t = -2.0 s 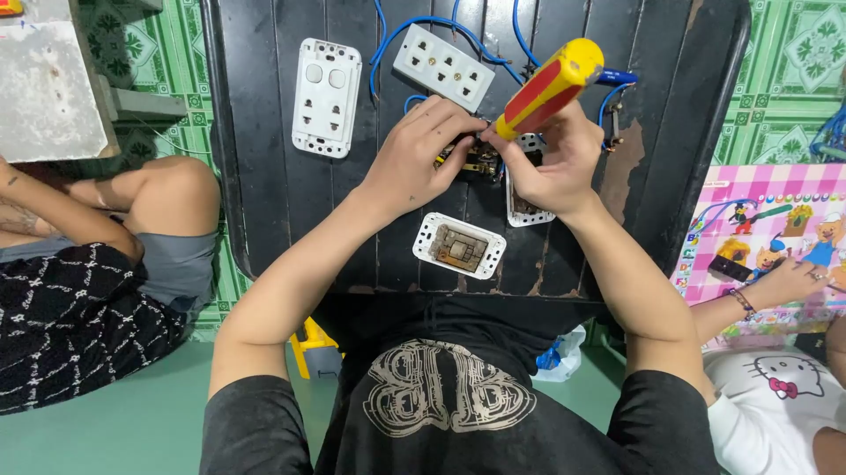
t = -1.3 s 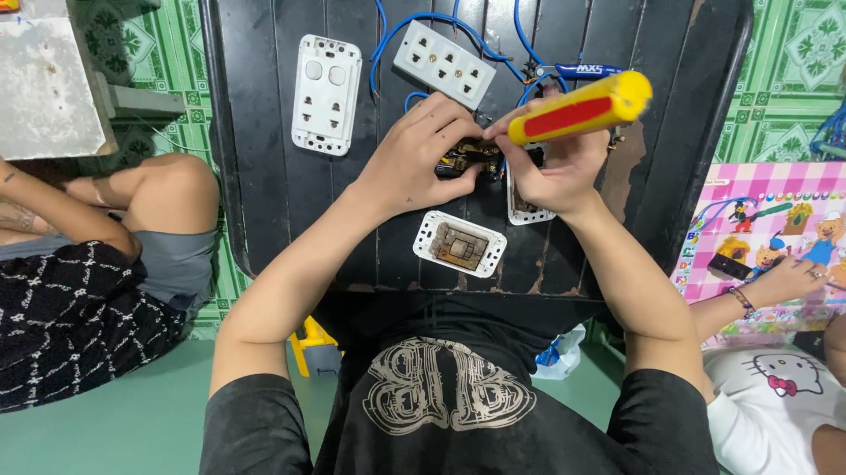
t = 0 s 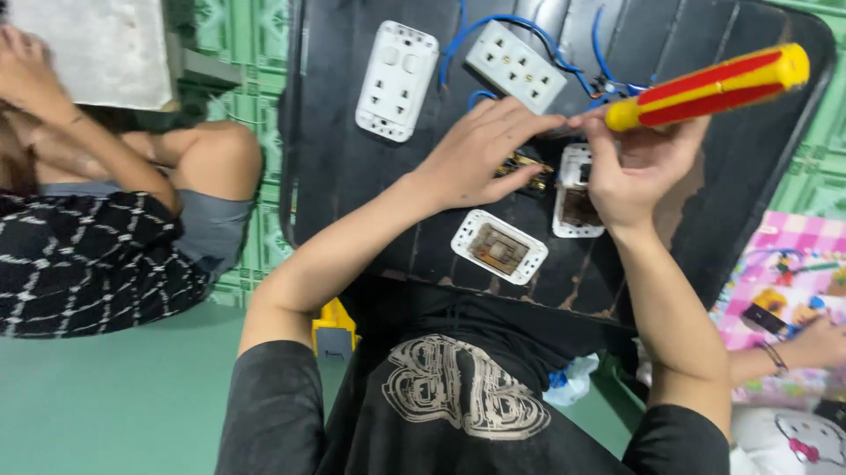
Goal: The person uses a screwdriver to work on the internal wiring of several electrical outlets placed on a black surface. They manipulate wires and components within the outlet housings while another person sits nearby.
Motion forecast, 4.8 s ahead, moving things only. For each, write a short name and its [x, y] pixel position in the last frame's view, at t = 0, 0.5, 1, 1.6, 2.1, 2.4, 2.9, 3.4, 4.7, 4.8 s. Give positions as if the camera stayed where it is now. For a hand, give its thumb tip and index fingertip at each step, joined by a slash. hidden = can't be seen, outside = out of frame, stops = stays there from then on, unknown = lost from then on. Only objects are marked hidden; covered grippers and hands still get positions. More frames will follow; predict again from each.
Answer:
yellow and red screwdriver: [687, 98] [658, 105] [662, 118] [679, 133] [642, 152] [610, 173] [558, 155] [584, 141] [562, 149] [570, 139]
black outlet insert with brass contacts: [526, 169] [523, 169] [524, 172] [525, 167] [518, 169] [514, 166] [505, 169] [505, 175] [523, 176] [523, 177]
left hand: [542, 167]/[561, 121] [541, 163]/[556, 120] [534, 159]/[554, 122] [505, 173]/[554, 134] [495, 162]/[542, 143] [505, 161]/[539, 148] [497, 165]/[501, 154] [478, 149]/[483, 152] [487, 151]/[514, 147] [504, 148]/[500, 152]
right hand: [594, 116]/[669, 85] [594, 106]/[683, 82] [590, 113]/[642, 100] [570, 131]/[628, 116] [538, 160]/[602, 125] [525, 162]/[568, 145] [517, 153]/[522, 117] [508, 158]/[536, 133] [538, 160]/[565, 124] [542, 156]/[584, 115]

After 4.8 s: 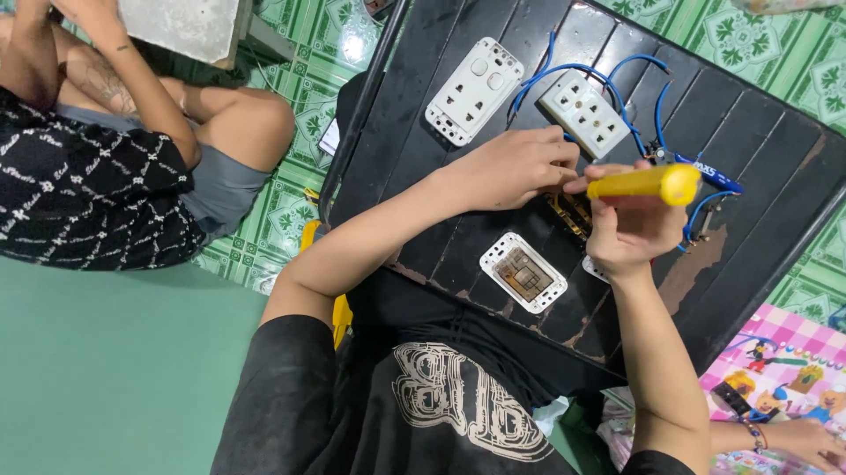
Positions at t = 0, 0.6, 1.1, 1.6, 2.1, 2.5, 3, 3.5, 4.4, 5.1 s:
yellow and red screwdriver: [632, 186] [659, 170] [638, 177] [657, 159] [655, 158] [656, 159] [633, 185] [643, 200] [650, 190] [665, 177]
right hand: [597, 195]/[653, 167] [616, 182]/[653, 153] [603, 188]/[648, 159] [601, 174]/[650, 171] [604, 174]/[650, 172] [602, 171]/[648, 163] [577, 177]/[611, 161] [568, 184]/[613, 153] [583, 171]/[621, 156] [594, 168]/[617, 144]

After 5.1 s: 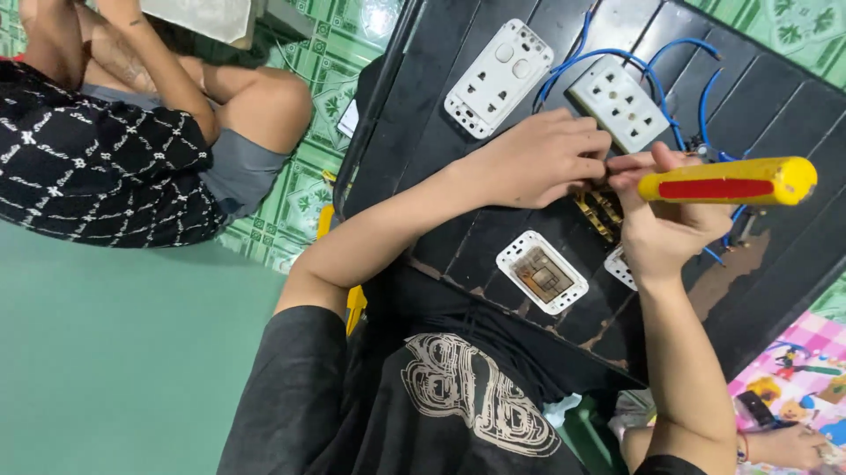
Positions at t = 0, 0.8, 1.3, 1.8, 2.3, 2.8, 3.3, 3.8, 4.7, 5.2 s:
yellow and red screwdriver: [707, 183] [703, 163] [691, 165] [633, 112] [748, 139] [706, 189] [685, 206] [677, 191] [670, 188] [667, 183]
right hand: [627, 169]/[656, 145] [630, 164]/[642, 167] [626, 164]/[633, 171] [640, 168]/[695, 136] [670, 177]/[691, 159] [637, 197]/[653, 172] [629, 200]/[658, 177] [632, 195]/[642, 172] [623, 193]/[636, 173] [613, 187]/[629, 167]

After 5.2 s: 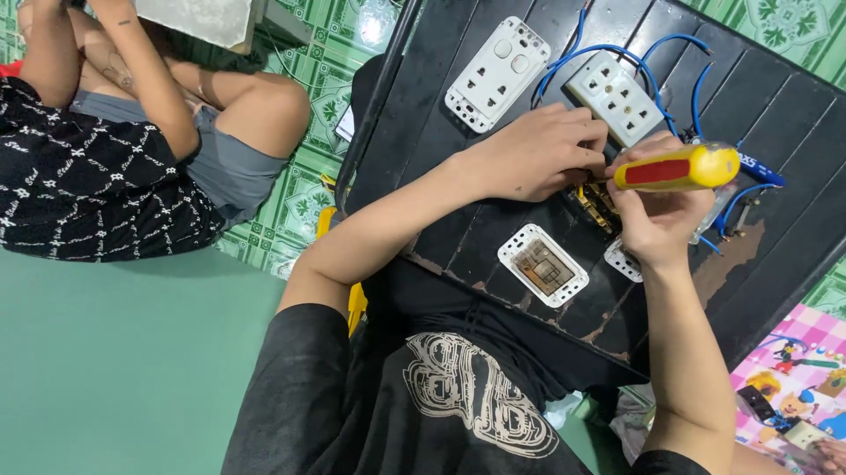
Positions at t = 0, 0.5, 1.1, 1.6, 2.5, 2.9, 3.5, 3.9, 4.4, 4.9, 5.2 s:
yellow and red screwdriver: [665, 170] [650, 172] [655, 161] [673, 154] [695, 178] [697, 182] [709, 184] [698, 202] [694, 179] [686, 196] [688, 195]
left hand: [584, 179]/[596, 171] [584, 177]/[593, 170] [584, 176]/[596, 170] [581, 176]/[588, 180] [584, 178]/[600, 172] [583, 178]/[598, 173] [580, 178]/[596, 176] [576, 179]/[590, 177] [583, 185]/[590, 181] stops
right hand: [612, 176]/[627, 157] [606, 179]/[615, 164] [600, 169]/[634, 159] [617, 176]/[644, 164] [626, 175]/[663, 165] [627, 173]/[653, 168] [637, 178]/[653, 161] [631, 186]/[644, 165] [638, 171]/[643, 171] stops

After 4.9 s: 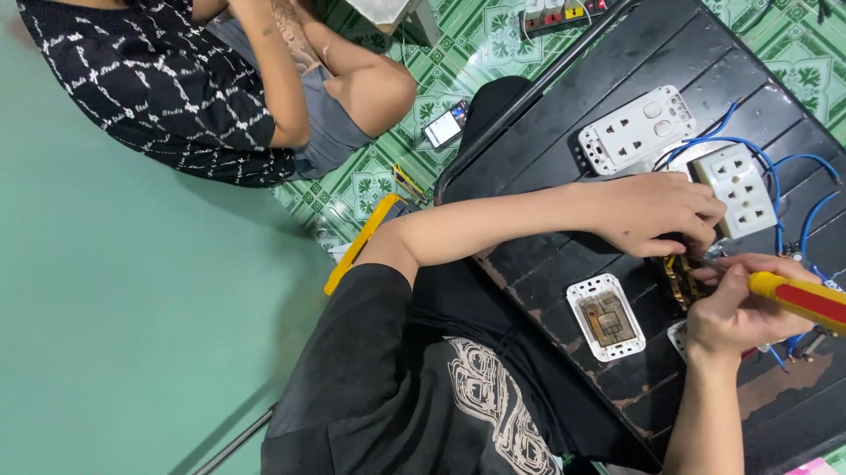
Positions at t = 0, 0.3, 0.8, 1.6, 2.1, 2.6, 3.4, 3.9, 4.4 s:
yellow and red screwdriver: [796, 296] [795, 296] [793, 303] [768, 274] [788, 273] [709, 278] [747, 309] [770, 277] [772, 273]
right hand: [745, 259]/[752, 264] [745, 258]/[755, 266] [732, 258]/[745, 266] [712, 245]/[715, 244] [722, 257]/[710, 251] [712, 267]/[703, 258] [682, 270]/[697, 263] [709, 252]/[720, 255] [708, 257]/[719, 256]

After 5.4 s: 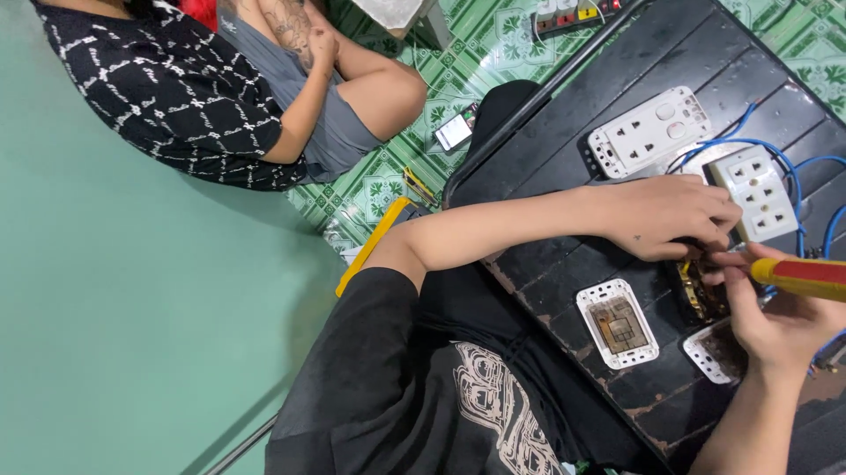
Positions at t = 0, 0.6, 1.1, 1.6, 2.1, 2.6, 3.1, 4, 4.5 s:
yellow and red screwdriver: [796, 276] outside [805, 316] outside outside outside outside outside outside
black outlet insert with brass contacts: [699, 286] [708, 288] [712, 290] [717, 286] [718, 288] [717, 289] [715, 288] [706, 284] [698, 283]
left hand: [688, 257]/[699, 251] [701, 253]/[703, 249] [700, 245]/[709, 250] [708, 254]/[721, 253] [703, 250]/[724, 256] [706, 250]/[725, 255] [710, 252]/[726, 257] [704, 255]/[721, 254] [702, 261]/[712, 260]
right hand: [733, 264]/[751, 245] [746, 267]/[789, 242] [714, 276]/[751, 259] [785, 276]/[798, 261] [775, 267]/[801, 262] [762, 266]/[785, 262] [794, 260]/[794, 261] [807, 263]/[821, 265] [819, 265]/[826, 265]

